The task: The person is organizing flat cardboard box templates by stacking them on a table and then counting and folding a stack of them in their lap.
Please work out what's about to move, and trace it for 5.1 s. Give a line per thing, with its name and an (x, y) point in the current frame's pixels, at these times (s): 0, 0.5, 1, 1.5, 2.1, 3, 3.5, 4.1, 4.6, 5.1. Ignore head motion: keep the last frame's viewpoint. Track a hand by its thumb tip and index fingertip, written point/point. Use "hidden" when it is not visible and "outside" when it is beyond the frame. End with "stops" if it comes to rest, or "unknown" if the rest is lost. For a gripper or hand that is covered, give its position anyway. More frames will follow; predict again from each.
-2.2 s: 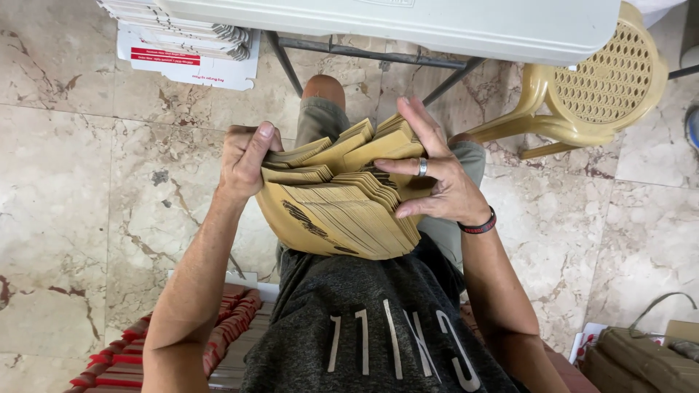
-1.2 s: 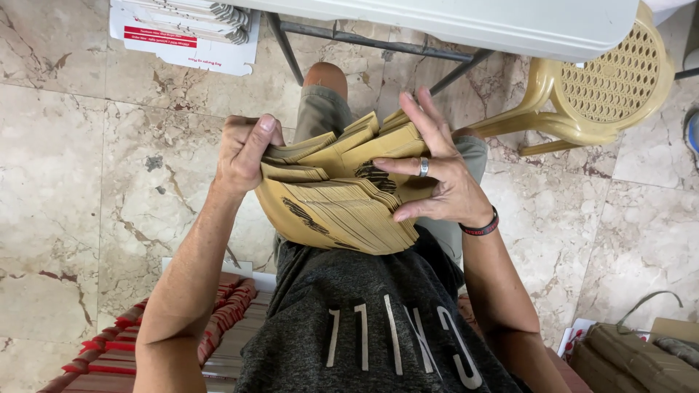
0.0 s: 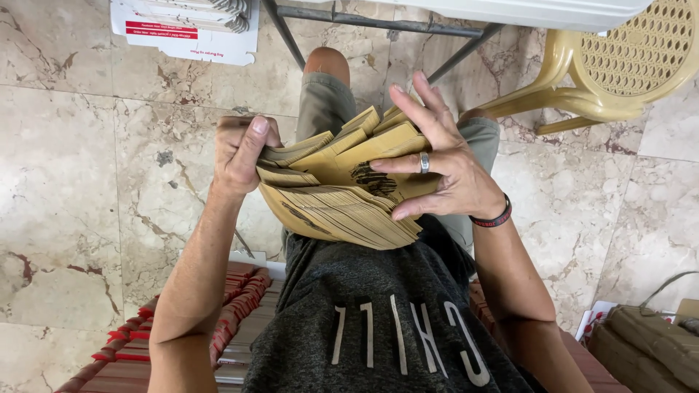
right hand: (391, 217)/(375, 166) (392, 204)/(370, 166) (388, 215)/(372, 164) (389, 169)/(365, 166) (382, 219)/(368, 169) (377, 225)/(365, 171) (379, 173)/(363, 163) (377, 221)/(363, 171) (375, 195)/(366, 165) (373, 232)/(357, 176)

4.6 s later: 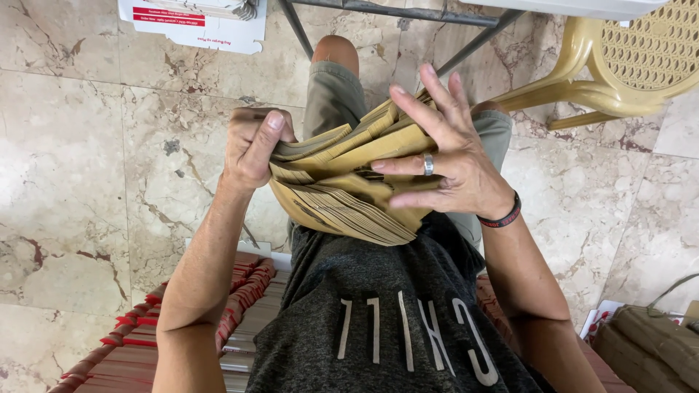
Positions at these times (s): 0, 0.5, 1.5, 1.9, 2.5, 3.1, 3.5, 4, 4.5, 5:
left hand: (276, 115)/(291, 149) (280, 116)/(295, 148) (281, 116)/(299, 146) (282, 117)/(299, 148) (283, 115)/(300, 146) (283, 115)/(300, 146) (285, 120)/(301, 150) stops
right hand: (385, 187)/(377, 157) (382, 226)/(367, 167) (376, 230)/(363, 168) (375, 221)/(363, 167) (376, 220)/(364, 168) (378, 194)/(356, 179) (371, 229)/(357, 175) (371, 216)/(361, 178) (378, 231)/(360, 176) (370, 227)/(360, 177)

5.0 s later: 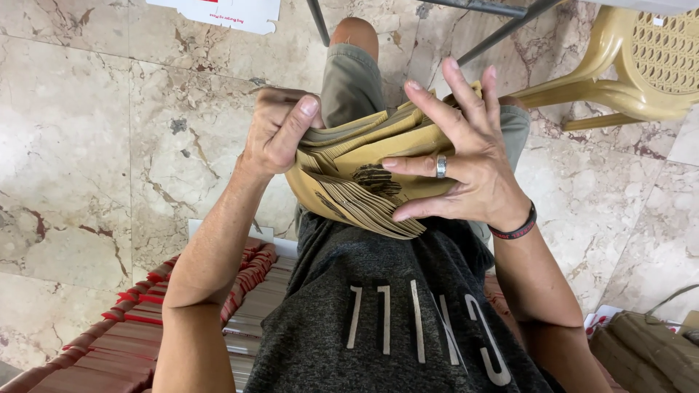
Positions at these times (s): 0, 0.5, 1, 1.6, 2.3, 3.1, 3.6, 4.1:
stack of brown cardboard box templates: (369, 168) (368, 168) (365, 170) (367, 170) (368, 170) (352, 162) (410, 115) (388, 113)
left hand: (310, 103)/(323, 135) (309, 104)/(323, 134) (310, 100)/(322, 132) (310, 102)/(323, 135) (311, 100)/(324, 133) (372, 42)/(349, 95) (361, 91)/(372, 60) (365, 85)/(381, 64)
right hand: (388, 216)/(382, 163) (393, 186)/(390, 155) (397, 177)/(373, 163) (381, 219)/(377, 160) (384, 207)/(378, 163) (399, 164)/(411, 133) (401, 169)/(403, 161) unknown

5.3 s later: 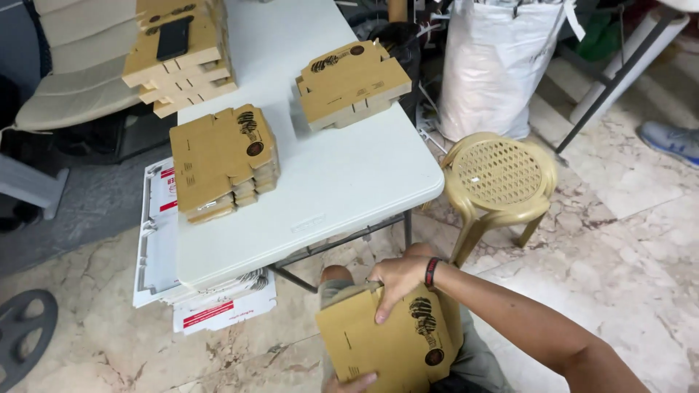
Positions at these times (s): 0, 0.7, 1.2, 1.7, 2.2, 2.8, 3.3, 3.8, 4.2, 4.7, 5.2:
stack of brown cardboard box templates: (388, 338) (351, 136) (369, 149) (363, 157) (362, 156) (349, 188) (354, 84) (345, 73) (347, 88) (354, 75) (349, 75)
left hand: (370, 378)/(362, 346) (326, 163)/(320, 130) (321, 156)/(310, 106) (304, 163)/(273, 136) (312, 171)/(285, 147) (366, 179)/(353, 183) (302, 88)/(300, 82) (297, 65)/(295, 64) (303, 72)/(277, 74) unknown
right hand: (376, 325)/(376, 304) (390, 129)/(390, 95) (405, 133)/(412, 92) (431, 154)/(436, 129) (414, 137)/(418, 107) (397, 151)/(403, 151) (446, 29)/(437, 33) (386, 16)/(393, 25) (376, 30)/(385, 38) (364, 113)/(375, 119) (341, 146)/(339, 145)

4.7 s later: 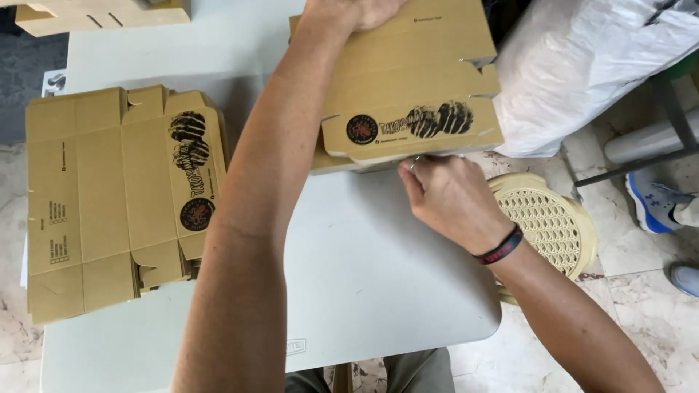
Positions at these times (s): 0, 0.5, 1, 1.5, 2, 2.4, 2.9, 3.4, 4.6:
stack of brown cardboard box templates: (122, 200) (122, 200) (105, 211) (123, 196) (120, 196) (80, 200) (229, 389) (293, 343) (279, 382)
right hand: (409, 173)/(424, 189) (358, 242)/(354, 232) (165, 214)/(210, 220) (167, 207)/(202, 199) (140, 204)/(191, 185) (72, 199)/(106, 179) outside/(216, 373) (355, 392)/(380, 310) outside

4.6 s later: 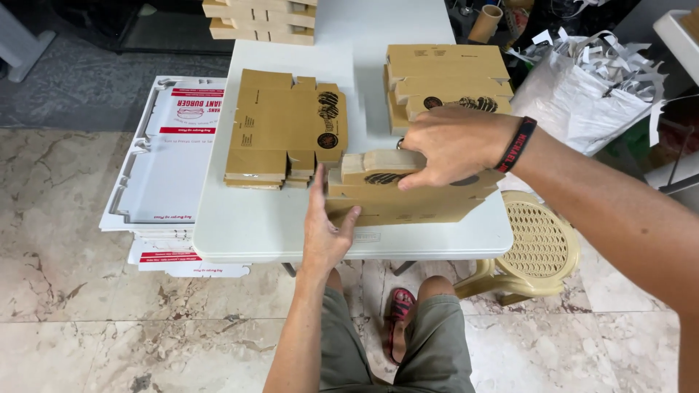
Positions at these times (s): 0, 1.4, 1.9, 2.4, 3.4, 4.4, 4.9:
stack of brown cardboard box templates: (406, 191) (355, 392) outside outside outside stops
left hand: (359, 212)/(318, 163) (317, 390)/(300, 370) (320, 337)/(321, 339) (380, 312)/(393, 306) (263, 357)/(271, 392) (243, 372)/outside (249, 371)/outside
right hand: (400, 187)/(433, 171) (357, 345)/(388, 340) (360, 387)/(382, 358) (373, 352)/(373, 342) outside (398, 391)/(380, 371) outside

